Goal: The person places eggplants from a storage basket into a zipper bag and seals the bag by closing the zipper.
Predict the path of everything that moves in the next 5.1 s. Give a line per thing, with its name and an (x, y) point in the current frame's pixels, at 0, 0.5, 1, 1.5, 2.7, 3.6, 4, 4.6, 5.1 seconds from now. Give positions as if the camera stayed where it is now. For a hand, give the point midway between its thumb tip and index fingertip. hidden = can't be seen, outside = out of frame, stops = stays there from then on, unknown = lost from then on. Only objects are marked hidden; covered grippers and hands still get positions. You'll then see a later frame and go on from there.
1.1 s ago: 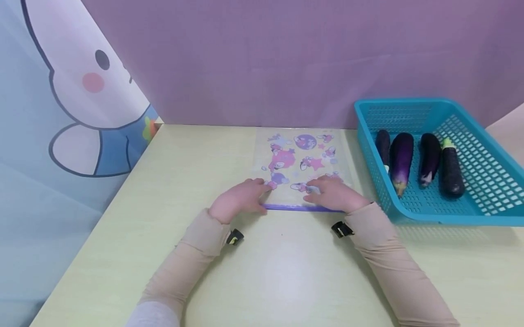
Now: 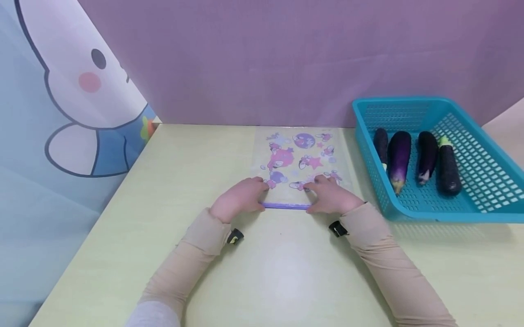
left hand: (265, 201) (265, 199) (266, 197) (265, 195) (264, 198) (268, 179) (273, 172) stops
right hand: (303, 200) (303, 199) (304, 196) (306, 195) (302, 175) (306, 172) (308, 172) (306, 173) (302, 169)

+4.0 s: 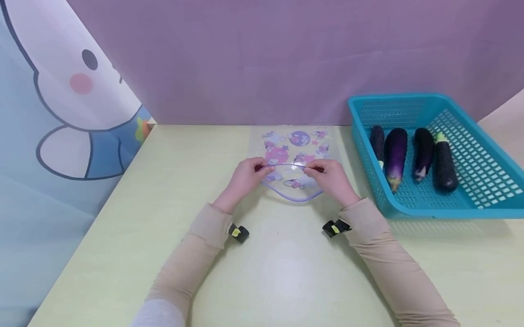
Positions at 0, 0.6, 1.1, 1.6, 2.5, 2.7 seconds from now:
right hand: (304, 170) (301, 171) (298, 168) (302, 162) (325, 144) unknown

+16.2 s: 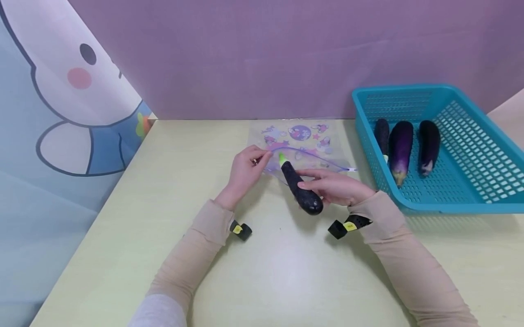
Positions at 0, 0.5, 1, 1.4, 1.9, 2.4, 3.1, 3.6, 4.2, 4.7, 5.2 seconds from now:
dark eggplant with bright green stem: (299, 187) (295, 181) (289, 177) (286, 174) (284, 169) (282, 161) (276, 156) (274, 157) (268, 155) stops
left hand: (270, 154) (275, 158) (276, 159) (277, 160) (278, 161) (279, 162) stops
right hand: (296, 177) (292, 174) (286, 171) (282, 169) (281, 165) (273, 160) (267, 154) (269, 153) (277, 160) unknown

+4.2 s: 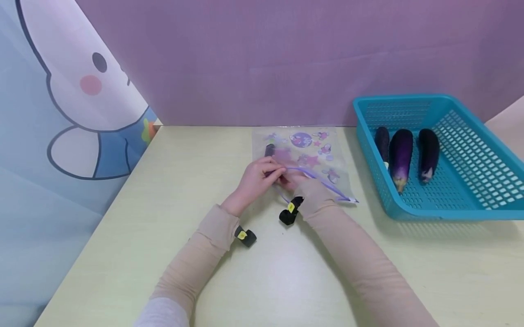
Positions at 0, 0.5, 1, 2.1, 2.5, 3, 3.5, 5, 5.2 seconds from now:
dark eggplant with bright green stem: (270, 161) (268, 160) (266, 160) (259, 157) stops

